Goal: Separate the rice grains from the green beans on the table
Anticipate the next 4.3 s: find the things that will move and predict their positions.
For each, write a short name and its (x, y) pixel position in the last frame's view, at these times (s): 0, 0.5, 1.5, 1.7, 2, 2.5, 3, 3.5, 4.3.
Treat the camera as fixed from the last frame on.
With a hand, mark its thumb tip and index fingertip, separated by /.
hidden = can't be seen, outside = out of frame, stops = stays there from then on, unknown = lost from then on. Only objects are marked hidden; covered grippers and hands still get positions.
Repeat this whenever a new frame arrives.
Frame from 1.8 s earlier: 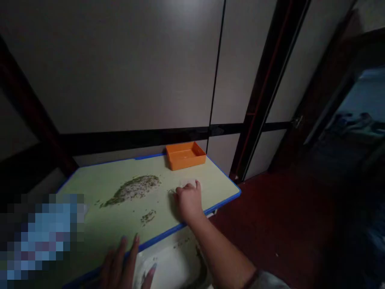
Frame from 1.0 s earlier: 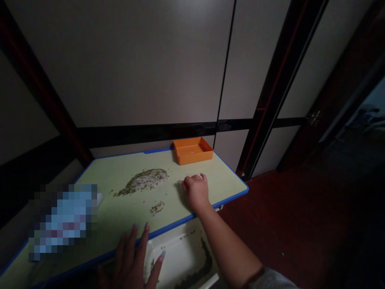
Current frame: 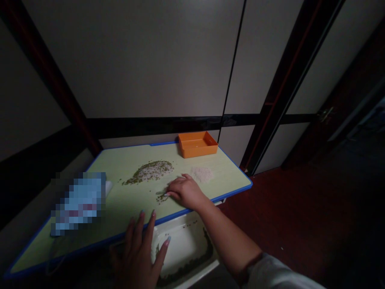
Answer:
clear round plastic scraper: (164, 193) (170, 195) (189, 180) (186, 186) (182, 191) stops
right hand: (166, 195)/(168, 194) (173, 196)/(173, 197) (196, 178)/(191, 176) (195, 182)/(188, 180) (190, 184)/(183, 184) (189, 183)/(186, 184) (188, 182)/(187, 183) stops

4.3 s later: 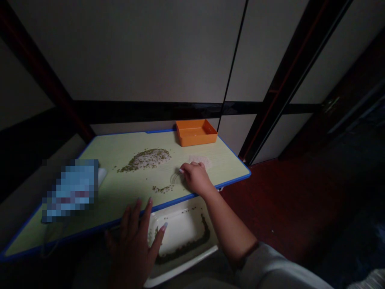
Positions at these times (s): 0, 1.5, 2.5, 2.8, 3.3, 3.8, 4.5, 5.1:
clear round plastic scraper: (176, 178) (174, 182) (172, 180) (173, 181) (174, 183) (171, 184) stops
right hand: (182, 171)/(181, 173) (180, 175)/(179, 177) (178, 174)/(178, 176) (179, 175)/(178, 177) (180, 176)/(179, 178) (178, 177)/(176, 179) stops

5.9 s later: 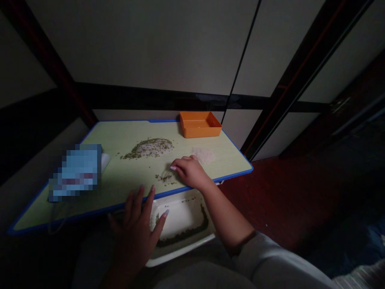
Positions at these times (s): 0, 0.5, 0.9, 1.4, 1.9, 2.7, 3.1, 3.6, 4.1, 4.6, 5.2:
clear round plastic scraper: (168, 173) (167, 181) (169, 183) (174, 166) (175, 162) (164, 176) (171, 166) (186, 164) (183, 168) stops
right hand: (172, 168)/(171, 170) (170, 174)/(169, 177) (172, 174)/(171, 178) (182, 160)/(180, 162) (177, 159)/(179, 162) (166, 178)/(167, 179) (179, 163)/(178, 167) (192, 158)/(190, 162) (189, 162)/(187, 165) (189, 163)/(187, 166) (190, 164)/(189, 169)

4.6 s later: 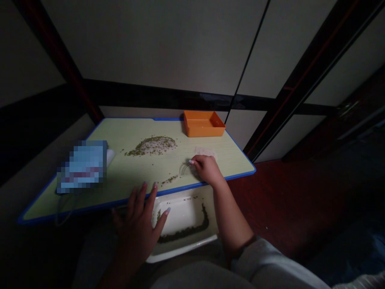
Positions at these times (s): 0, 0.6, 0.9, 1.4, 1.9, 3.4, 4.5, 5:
clear round plastic scraper: (186, 169) (186, 169) (185, 169) (183, 170) (183, 168) (200, 152) (170, 175) (184, 168)
right hand: (192, 162)/(190, 165) (193, 163)/(192, 168) (192, 163)/(191, 167) (189, 164)/(188, 168) (189, 162)/(189, 166) (206, 149)/(207, 153) (175, 169)/(176, 172) (190, 161)/(189, 164)

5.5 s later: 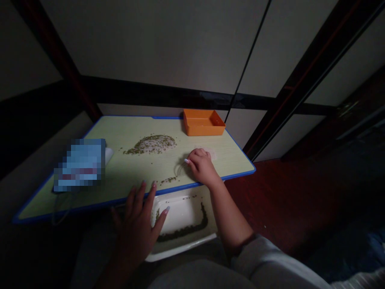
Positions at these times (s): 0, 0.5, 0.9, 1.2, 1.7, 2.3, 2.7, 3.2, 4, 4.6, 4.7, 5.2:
right hand: (187, 161)/(186, 164) (185, 160)/(185, 163) (186, 161)/(186, 165) (186, 163)/(186, 167) (185, 166)/(187, 173) (186, 163)/(188, 170) (187, 166)/(189, 171) (183, 166)/(186, 173) (190, 162)/(191, 168) stops

